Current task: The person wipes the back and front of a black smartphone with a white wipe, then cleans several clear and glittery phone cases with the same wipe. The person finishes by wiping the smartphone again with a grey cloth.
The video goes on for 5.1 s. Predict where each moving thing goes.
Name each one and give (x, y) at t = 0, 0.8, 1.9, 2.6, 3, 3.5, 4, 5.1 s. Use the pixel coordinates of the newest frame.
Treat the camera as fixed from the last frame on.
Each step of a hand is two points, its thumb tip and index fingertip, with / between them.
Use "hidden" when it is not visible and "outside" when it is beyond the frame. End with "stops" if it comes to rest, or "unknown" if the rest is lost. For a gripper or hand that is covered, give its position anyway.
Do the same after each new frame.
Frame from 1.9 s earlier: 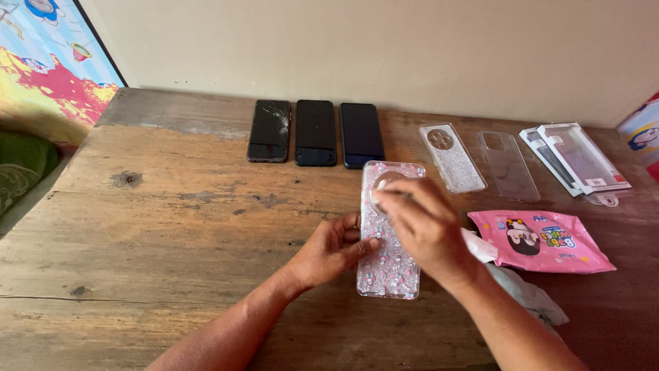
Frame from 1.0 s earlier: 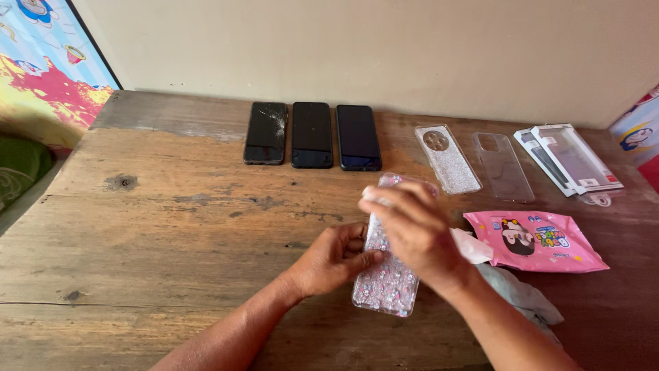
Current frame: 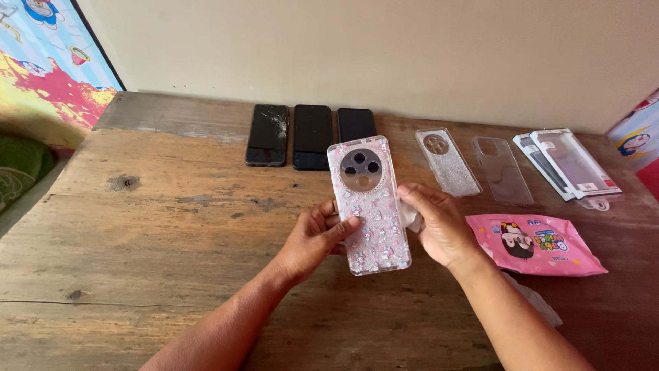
pink patterned glitter phone case: (370, 205) (366, 199) (396, 267) (398, 274) (368, 224) (358, 212) (385, 177) (404, 140)
glitter phone case with blue bow: (448, 163) (448, 163) (448, 163) (448, 163) (448, 163) (448, 163) (448, 163) (440, 147)
small crumpled white wipe: (409, 213) (387, 233) (381, 206) (362, 215) (386, 209) (391, 223) (410, 211) (447, 165)
left hand: (354, 221)/(360, 212) (363, 223)/(370, 213) (377, 254)/(380, 254) (376, 255)/(380, 259) (348, 221)/(357, 221) (341, 214)/(352, 216) (371, 179)/(379, 187) (395, 192)/(397, 181)
right hand: (406, 189)/(398, 190) (366, 236)/(364, 217) (385, 211)/(379, 202) (372, 218)/(364, 214) (387, 216)/(380, 208) (389, 223)/(381, 219) (395, 211)/(401, 205) (434, 166)/(435, 162)

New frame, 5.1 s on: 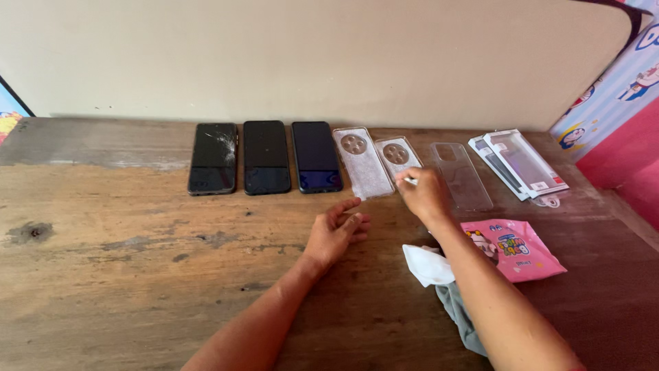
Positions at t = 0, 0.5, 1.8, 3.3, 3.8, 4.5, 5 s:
glitter phone case with blue bow: (402, 163) (411, 161) (363, 241) (376, 252) (378, 252) (364, 237) (358, 227)
small crumpled white wipe: (410, 180) (423, 193) (362, 236) (391, 209) (403, 200) (381, 241) (350, 294)
left hand: (358, 215)/(360, 201) (361, 213)/(365, 203) (332, 222)/(347, 235) (376, 256)/(378, 251) (376, 257)/(378, 251) (362, 242)/(368, 246) (354, 238)/(359, 239)
right hand: (397, 181)/(398, 177) (409, 190)/(416, 187) (361, 252)/(359, 242) (398, 216)/(390, 204) (415, 207)/(407, 194) (388, 253)/(380, 244) (360, 298)/(351, 293)

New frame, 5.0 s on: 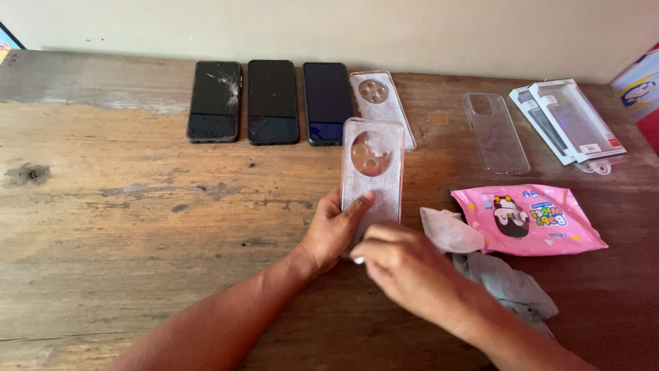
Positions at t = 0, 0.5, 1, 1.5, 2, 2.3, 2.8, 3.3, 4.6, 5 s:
glitter phone case with blue bow: (372, 185) (368, 189) (374, 186) (388, 194) (386, 186) (386, 188) (384, 187) (382, 191) (386, 192) (388, 192)
small crumpled white wipe: (358, 258) (411, 216) (404, 213) (384, 214) (370, 225) (385, 206) (372, 214) (409, 188) (392, 169) (399, 174)
left hand: (367, 197)/(373, 199) (368, 192)/(373, 190) (377, 192)/(369, 170) (359, 196)/(372, 195) (362, 194)/(371, 187) (364, 197)/(372, 188) (360, 199)/(371, 187) (361, 200)/(372, 188) (364, 203)/(377, 185) (364, 207)/(379, 187)
right hand: (369, 262)/(359, 256) (417, 199)/(396, 194) (410, 206)/(393, 187) (390, 213)/(375, 192) (376, 230)/(367, 216) (389, 213)/(380, 201) (373, 226)/(370, 207) (414, 196)/(408, 187) (399, 179)/(388, 165) (408, 184)/(399, 171)

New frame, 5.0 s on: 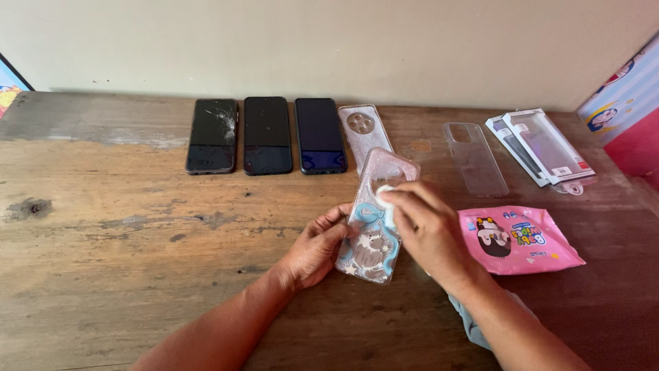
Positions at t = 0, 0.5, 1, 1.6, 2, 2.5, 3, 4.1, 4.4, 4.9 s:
glitter phone case with blue bow: (377, 214) (379, 213) (372, 209) (370, 209) (370, 208) (371, 207) (368, 209) (370, 203) (396, 181) (424, 144)
small crumpled white wipe: (385, 198) (354, 217) (338, 236) (360, 229) (356, 243) (362, 237) (378, 227) (409, 234) (433, 214) (441, 148)
left hand: (355, 229)/(369, 210) (353, 224)/(365, 209) (339, 205)/(359, 216) (344, 208)/(354, 210) (344, 207)/(356, 212) (343, 207)/(357, 209) (342, 208)/(355, 211) (342, 202)/(355, 200) (348, 206)/(350, 189) (369, 222)/(373, 201)
right hand: (395, 207)/(385, 195) (367, 222)/(357, 215) (349, 253)/(340, 241) (365, 238)/(356, 232) (365, 250)/(357, 244) (367, 248)/(362, 244) (375, 232)/(371, 228) (392, 210)/(383, 208) (416, 190)/(409, 191) (429, 148)/(437, 145)

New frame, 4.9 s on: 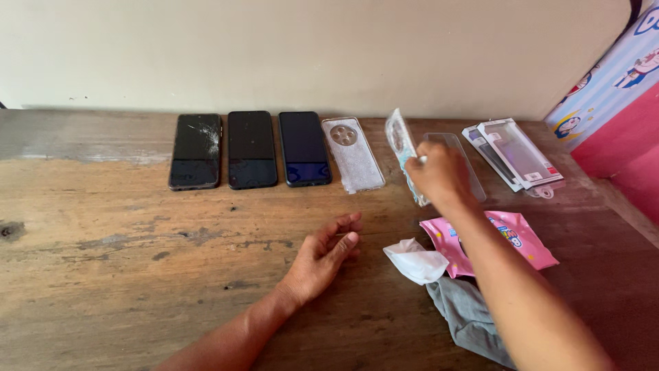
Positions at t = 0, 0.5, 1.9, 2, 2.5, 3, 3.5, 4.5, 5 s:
pink patterned glitter phone case: (353, 155) (353, 155) (353, 155) (353, 155) (355, 138) (348, 151) stops
glitter phone case with blue bow: (406, 157) (385, 148) (401, 156) stops
plain clear phone case: (461, 163) (461, 163) (461, 163) (461, 163) (461, 163) (461, 163) (461, 163) (325, 214) (350, 230)
small crumpled white wipe: (422, 160) hidden (360, 172) (349, 180) (387, 156) (389, 186) (383, 195) (362, 223) (365, 211)
left hand: (355, 235)/(358, 214) (356, 241)/(363, 225) (359, 244)/(368, 229) (359, 244)/(369, 229) (359, 244)/(368, 230) (359, 246)/(368, 231) (358, 246)/(367, 231) (322, 218)/(335, 200) (320, 215)/(351, 209)
right hand: (410, 161)/(419, 158) (378, 163)/(389, 158) (344, 174)/(351, 175) (335, 186)/(346, 184) (371, 151)/(375, 154) (381, 167)/(379, 174) (437, 176)/(461, 162) (370, 229)/(351, 203) (367, 225)/(355, 211)

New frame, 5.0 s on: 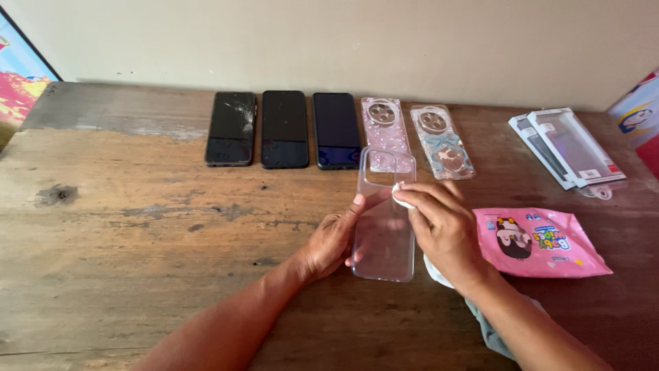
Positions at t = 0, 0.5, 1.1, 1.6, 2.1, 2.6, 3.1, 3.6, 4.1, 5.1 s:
plain clear phone case: (384, 214) (381, 214) (385, 234) (385, 228) (381, 215) (356, 198) (372, 201) (373, 206) (386, 231) (365, 205)
small crumpled white wipe: (402, 195) (383, 196) (380, 187) (420, 170) (386, 200) (394, 201) (408, 217) (370, 237) (376, 231) (367, 246)
left hand: (355, 196)/(386, 193) (348, 185)/(387, 195) (363, 199)/(393, 227) (355, 198)/(381, 192) (351, 187)/(383, 179) (318, 178)/(349, 169) (337, 187)/(345, 178) (339, 190)/(378, 177) (358, 201)/(403, 207) (328, 181)/(371, 176)
right hand: (403, 209)/(391, 194) (397, 219)/(385, 206) (393, 205)/(377, 192) (430, 183)/(419, 170) (391, 215)/(378, 201) (400, 213)/(391, 198) (407, 207)/(400, 197) (366, 247)/(364, 220) (373, 234)/(375, 225) (364, 249)/(359, 237)

